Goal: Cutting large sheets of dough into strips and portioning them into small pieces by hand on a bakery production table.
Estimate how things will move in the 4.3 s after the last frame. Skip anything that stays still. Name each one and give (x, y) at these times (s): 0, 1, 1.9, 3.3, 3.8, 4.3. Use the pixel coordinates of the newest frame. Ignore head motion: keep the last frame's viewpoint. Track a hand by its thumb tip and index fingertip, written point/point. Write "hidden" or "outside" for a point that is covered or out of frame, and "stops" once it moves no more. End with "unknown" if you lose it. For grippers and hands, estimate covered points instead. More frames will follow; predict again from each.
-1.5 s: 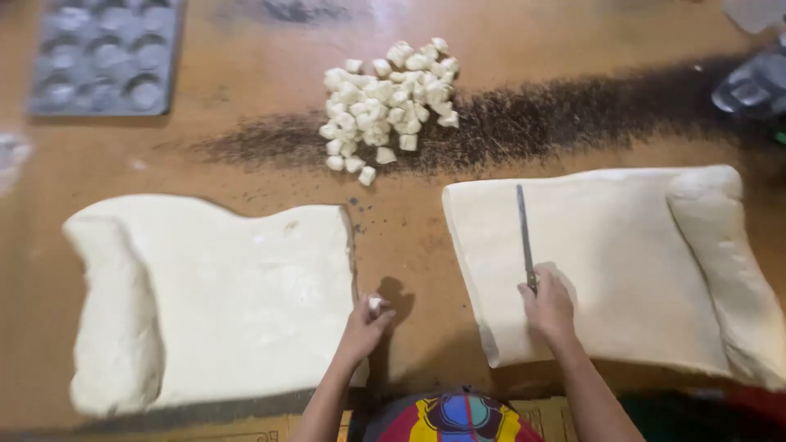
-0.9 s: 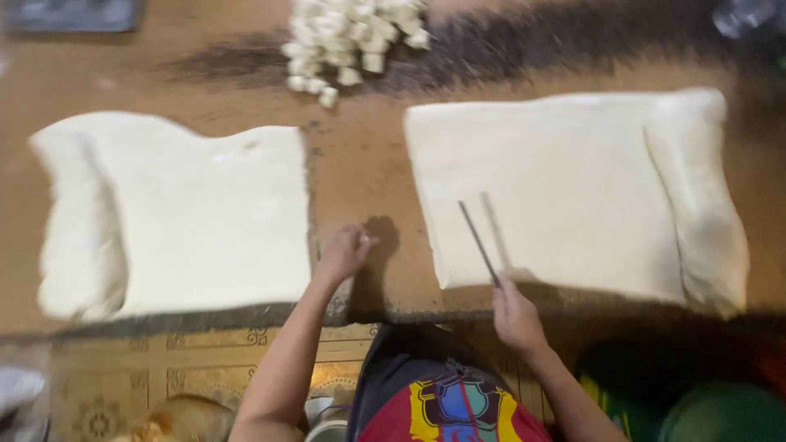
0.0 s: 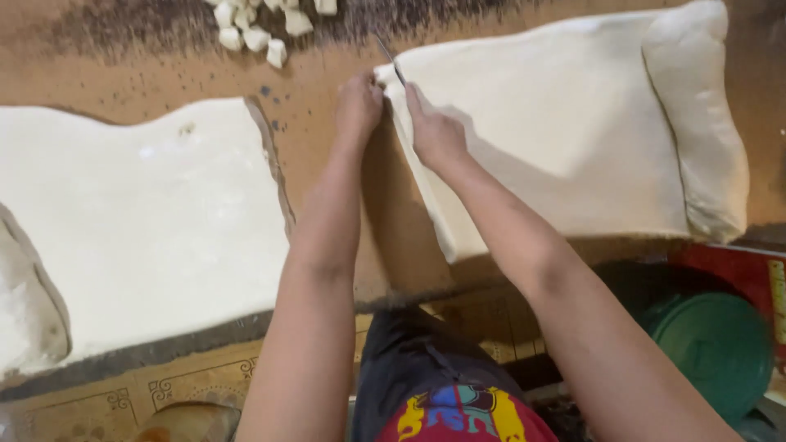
metal knife: (395, 66) (418, 82) (430, 57) (521, 137) stops
dough strip: (415, 166) (415, 166) (415, 166) (421, 158) (454, 168) (363, 276)
left hand: (379, 86)/(379, 80) (354, 257)/(348, 252) (351, 258)/(346, 257) (349, 216)/(350, 204) (427, 220)/(426, 205) (509, 274)/(493, 265)
right hand: (426, 132)/(411, 88) (445, 132)/(431, 93) (465, 119)/(447, 70) (360, 85)/(389, 54) (493, 186)/(520, 173) (478, 287)/(510, 287)

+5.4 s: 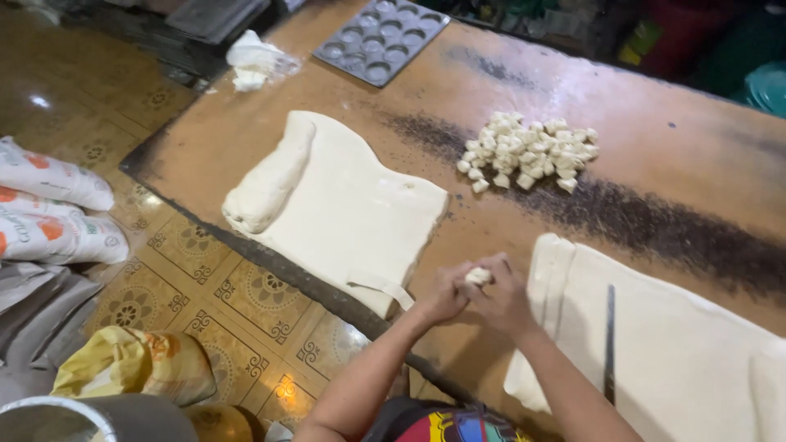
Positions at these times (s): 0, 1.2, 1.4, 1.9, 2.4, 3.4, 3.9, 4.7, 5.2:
dough strip: (409, 302) (405, 295) (409, 302) (405, 301) (394, 287) (384, 283) (385, 284) (378, 284) (372, 281)
left hand: (478, 284)/(487, 274) (471, 273)/(480, 242) (482, 306)/(473, 310) (471, 294)/(474, 289) (456, 279)/(465, 254) (429, 289)/(454, 255) (440, 292)/(442, 298) (427, 295)/(446, 249) (404, 275)/(423, 238)
right hand: (464, 282)/(476, 269) (462, 270)/(465, 265) (478, 272)/(494, 281) (460, 283)/(467, 279) (451, 279)/(449, 272) (443, 280)/(460, 256) (451, 277)/(471, 265) (426, 290)/(432, 281) (426, 269)/(442, 250)

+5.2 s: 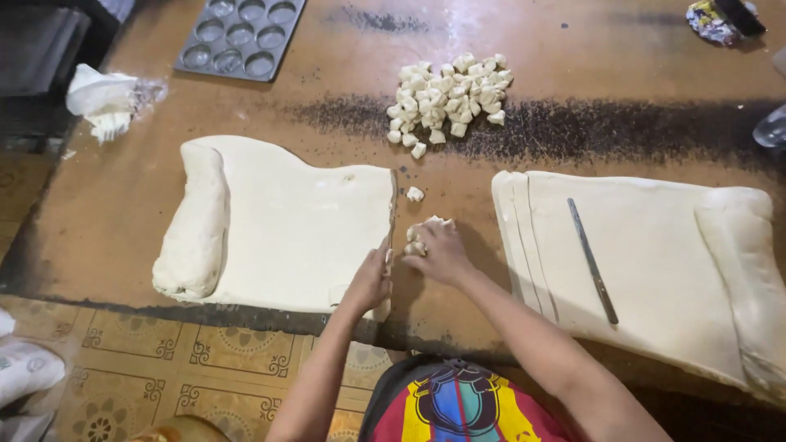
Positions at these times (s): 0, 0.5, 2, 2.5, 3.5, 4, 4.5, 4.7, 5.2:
dough strip: (356, 297) (355, 295) (389, 310) (445, 288) (428, 235) (426, 240) (425, 244) (424, 245) hidden
left hand: (386, 280)/(389, 235) (399, 275)/(406, 276) (454, 279)/(449, 241) (455, 288)/(458, 291) (437, 244)/(443, 224) (424, 272)/(433, 221) (420, 260)/(424, 217) (425, 249)/(435, 223) (430, 283)/(439, 231)
right hand: (403, 262)/(411, 237) (400, 252)/(418, 230) (438, 261)/(455, 225) (452, 244)/(463, 244) (417, 246)/(430, 222) (433, 261)/(447, 268) (427, 254)/(432, 226) (419, 247)/(420, 236) (435, 279)/(439, 271)

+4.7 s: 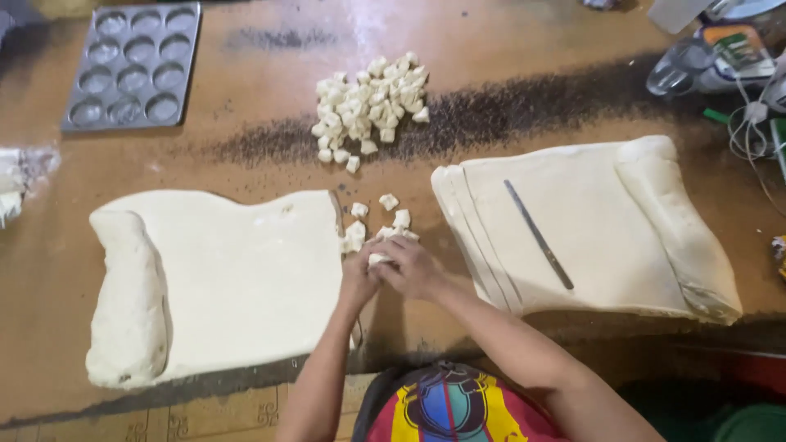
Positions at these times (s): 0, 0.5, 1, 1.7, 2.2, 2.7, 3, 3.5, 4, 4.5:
dough strip: (463, 237) (463, 237) (463, 237) (463, 237) (463, 237) (463, 237) (463, 237) (462, 255) (508, 261) (355, 297)
handful of dough pieces: (378, 230) (378, 230) (378, 230) (374, 229) (388, 229) (394, 156) (454, 74) (425, 80) hidden hidden
left hand: (381, 263)/(384, 234) (394, 296)/(390, 242) (398, 280)/(392, 260) (378, 261)/(394, 215) (402, 271)/(392, 257) (392, 171)/(383, 137) (405, 136)/(392, 127) (456, 268)/(447, 248) (456, 292)/(457, 264) (442, 309)/(441, 303)
right hand: (373, 265)/(372, 253) (397, 292)/(399, 283) (412, 268)/(409, 232) (374, 258)/(380, 244) (410, 245)/(415, 207) (394, 174)/(399, 137) (428, 122)/(459, 84) (437, 191)/(439, 178) (545, 222)/(582, 190) (415, 268)/(422, 290)

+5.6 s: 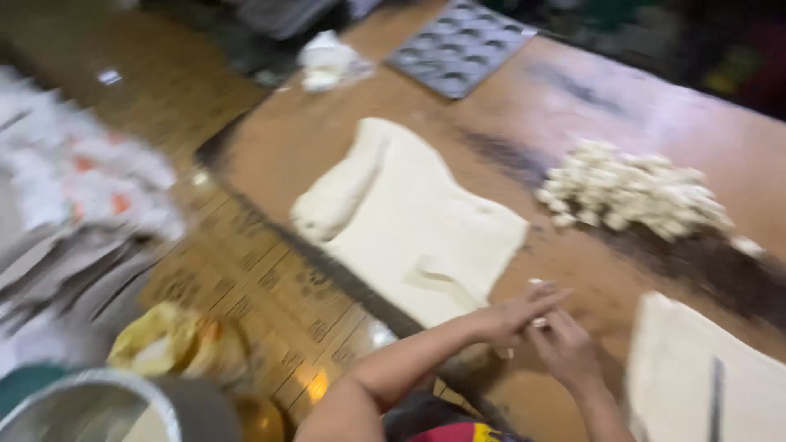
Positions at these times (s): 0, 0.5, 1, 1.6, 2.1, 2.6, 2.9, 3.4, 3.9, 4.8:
dough strip: (467, 296) (466, 270) (476, 287) (473, 297) (453, 287) (450, 291) (444, 273) (450, 276) (449, 285) (429, 264)
left hand: (525, 339)/(557, 291) (529, 322)/(546, 288) (548, 338)/(557, 329) (551, 322)/(561, 321) (547, 325)/(542, 325) (534, 292)/(528, 295) (507, 289)/(529, 253) (518, 304)/(528, 295) (507, 297)/(493, 300) (501, 280)/(517, 263)
right hand: (533, 316)/(543, 291) (527, 318)/(539, 291) (543, 315)/(563, 309) (548, 297)/(572, 301) (552, 292)/(567, 301) (523, 277)/(534, 278) (514, 285)/(536, 270) (530, 288)/(550, 277) (520, 262)/(531, 269) (517, 270)/(520, 263)

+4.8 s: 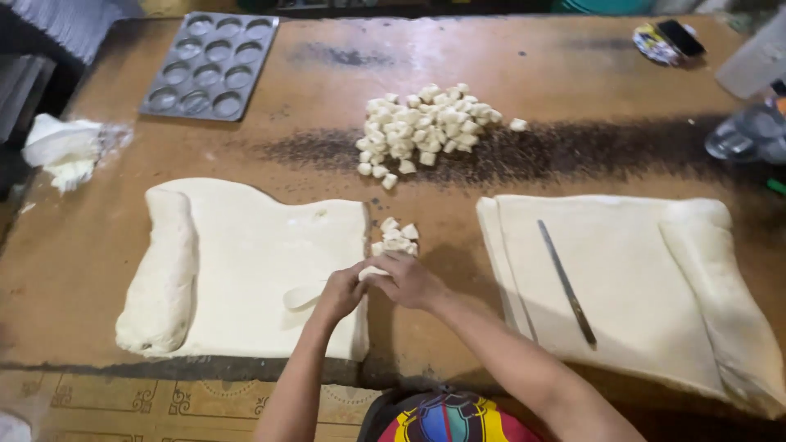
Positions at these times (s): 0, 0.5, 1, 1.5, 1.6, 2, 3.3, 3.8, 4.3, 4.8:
dough strip: (322, 292) (388, 313) (392, 329) (395, 337) (388, 348) (391, 323) (405, 323) (414, 298) (423, 274) (454, 323)
left hand: (371, 282)/(375, 259) (432, 312)/(443, 308) (413, 298)/(421, 296) (397, 292)/(400, 281) (407, 297)/(406, 293) (398, 284)/(406, 250) (414, 278)/(422, 262) (410, 285)/(426, 243) (431, 291)/(437, 278) (459, 314)/(452, 323)
right hand: (367, 277)/(366, 268) (441, 267)/(455, 256) (416, 271)/(426, 272) (406, 281)/(409, 280) (414, 275)/(426, 282) (403, 285)/(407, 285) (440, 285)/(445, 277) (417, 282)/(421, 253) (449, 294)/(441, 253) (447, 281)/(461, 278)

